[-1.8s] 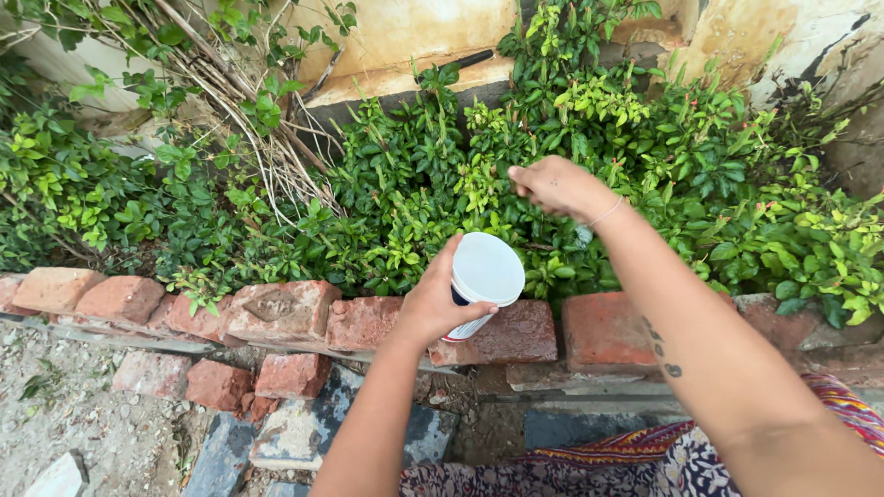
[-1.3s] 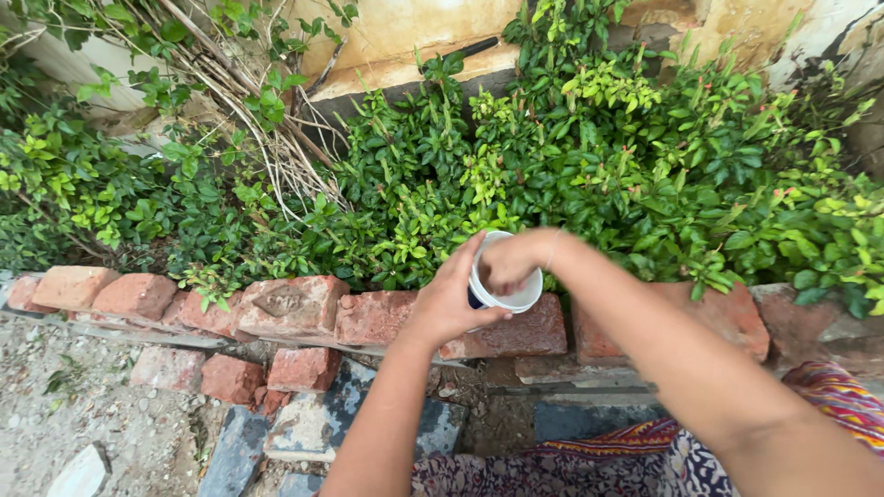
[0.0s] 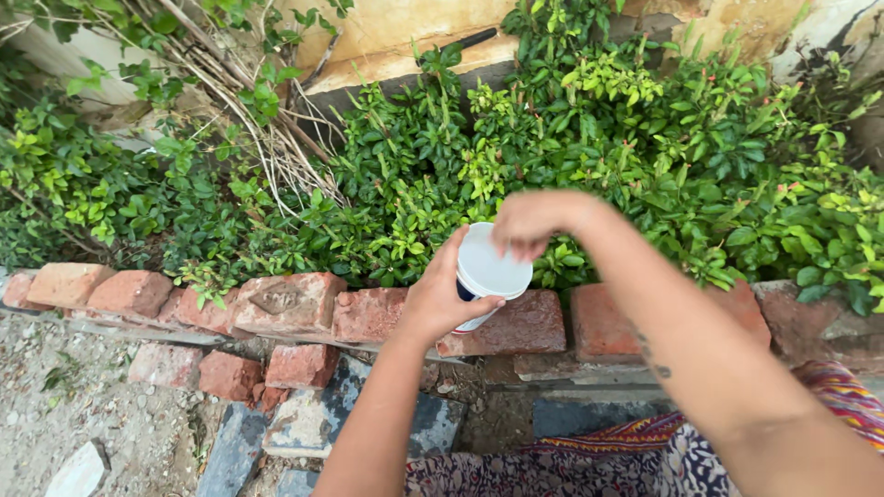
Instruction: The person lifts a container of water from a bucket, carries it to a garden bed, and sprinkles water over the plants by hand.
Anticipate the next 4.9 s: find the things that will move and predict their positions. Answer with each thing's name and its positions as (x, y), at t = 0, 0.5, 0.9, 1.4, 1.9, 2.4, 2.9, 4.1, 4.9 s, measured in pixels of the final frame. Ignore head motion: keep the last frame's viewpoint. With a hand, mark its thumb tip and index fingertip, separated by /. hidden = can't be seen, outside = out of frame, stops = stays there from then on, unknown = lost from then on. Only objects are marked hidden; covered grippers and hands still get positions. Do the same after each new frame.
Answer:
white plastic tub with red and blue label: (489, 272) (492, 273) (479, 272) (479, 273) (490, 272) (488, 276) (465, 269) (484, 278) (453, 270)
left hand: (500, 308)/(459, 227) (501, 321)/(472, 232) (496, 296)/(443, 226) (493, 301)/(445, 225) (498, 320)/(474, 231) (497, 324)/(481, 235) (481, 293)/(425, 226) (501, 326)/(473, 234) (466, 290)/(412, 225)
right hand: (502, 240)/(502, 253) (463, 290)/(467, 297) (557, 130)/(548, 123) (491, 187)/(483, 194) (455, 291)/(452, 285) (448, 290)/(442, 263) (520, 157)/(535, 166) (471, 281)/(459, 260) (523, 139)/(512, 136)

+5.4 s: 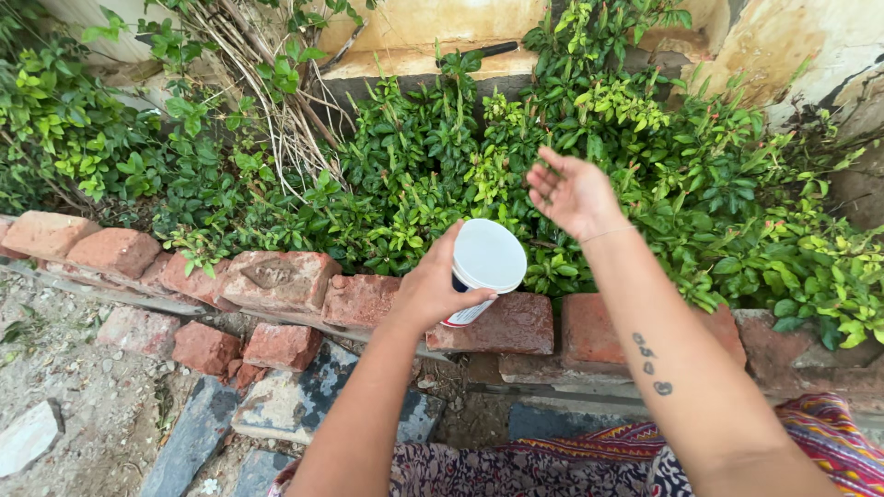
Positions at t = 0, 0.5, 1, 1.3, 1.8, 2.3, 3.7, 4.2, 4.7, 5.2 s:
white plastic tub with red and blue label: (482, 268) (501, 274) (487, 249) (486, 244) (469, 224) (451, 227) (464, 225) (464, 234) (475, 233) (464, 223)
left hand: (492, 301)/(454, 222) (514, 312)/(478, 221) (506, 287)/(530, 227) (501, 271)/(535, 225) (492, 260)/(434, 192) (474, 262)/(440, 192) (485, 259)/(445, 192) (480, 264)/(508, 218) (494, 274)/(519, 220) (486, 259)/(427, 190)
right hand: (553, 155)/(536, 149) (533, 240)/(516, 241) (560, 245)/(549, 238) (557, 244)/(554, 241) (646, 204)/(642, 197) (558, 209)/(542, 198) (571, 209)/(561, 195) (554, 236)/(532, 227) (547, 240)/(534, 225) (663, 217)/(673, 207)

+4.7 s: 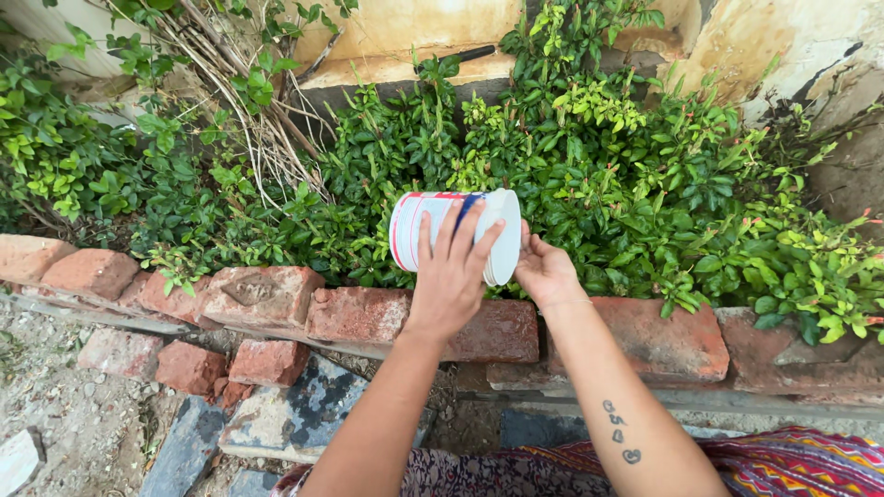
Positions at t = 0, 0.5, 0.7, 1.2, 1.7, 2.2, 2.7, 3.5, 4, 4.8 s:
white plastic tub with red and blue label: (456, 235) (445, 225) (443, 228) (440, 236) (460, 239) (452, 226) (439, 223) (466, 245) (448, 221) (456, 231)
left hand: (479, 274)/(498, 218) (470, 260)/(404, 193) (468, 259)/(404, 196) (474, 279)/(457, 214) (486, 270)/(515, 231) (479, 261)/(413, 195) (466, 255)/(404, 190) (489, 277)/(516, 230) (474, 253)/(405, 192) (490, 261)/(512, 221)
right hand: (536, 237)/(522, 224) (649, 207)/(659, 197) (559, 208)/(547, 199) (538, 226)/(516, 219) (536, 239)/(531, 233) (633, 212)/(633, 206) (542, 212)/(536, 193) (541, 244)/(526, 237) (661, 194)/(651, 189) (539, 234)/(525, 231)

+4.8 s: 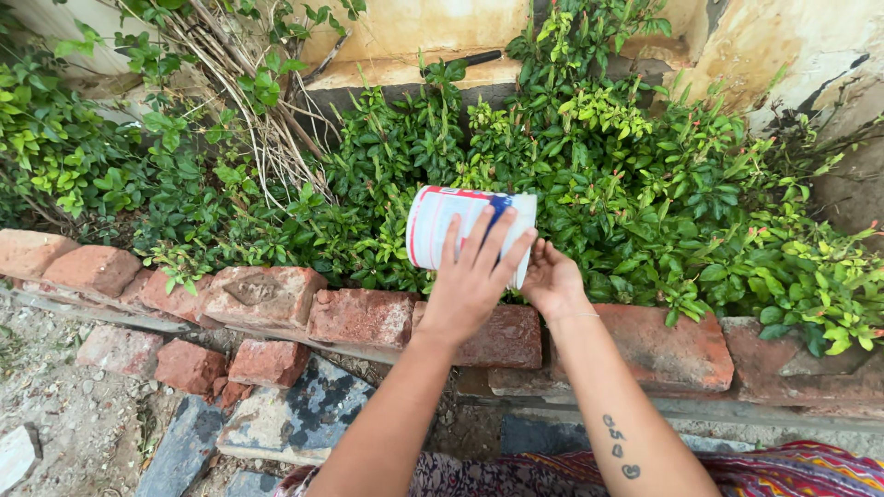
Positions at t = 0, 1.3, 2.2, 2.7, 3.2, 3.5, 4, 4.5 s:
white plastic tub with red and blue label: (471, 235) (458, 219) (480, 240) (467, 222) (462, 225) (460, 235) (488, 230) (452, 223)
left hand: (503, 266)/(528, 227) (483, 253)/(420, 188) (505, 273)/(533, 234) (491, 255)/(435, 193) (483, 258)/(433, 195) (480, 267)/(498, 217) (519, 279)/(553, 246) (486, 269)/(473, 199)
right hand: (549, 242)/(535, 239) (556, 222)/(544, 205) (553, 248)/(542, 242) (703, 223)/(704, 208) (575, 215)/(558, 204) (550, 238)/(534, 233) (543, 247)/(523, 232) (603, 236)/(598, 223)

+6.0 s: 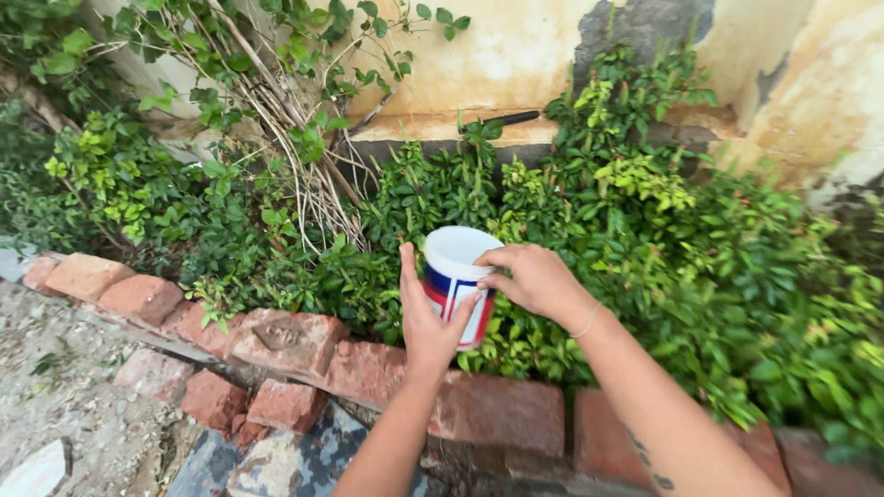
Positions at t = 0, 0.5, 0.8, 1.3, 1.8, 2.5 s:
white plastic tub with red and blue label: (459, 286) (399, 173) (381, 108) outside outside hidden
left hand: (476, 295)/(403, 249) (388, 245)/(349, 215) (426, 270)/(377, 240) (384, 136)/(350, 112) outside unknown
right hand: (485, 286)/(481, 268) (419, 172)/(410, 162) (399, 127)/(389, 122) outside outside unknown

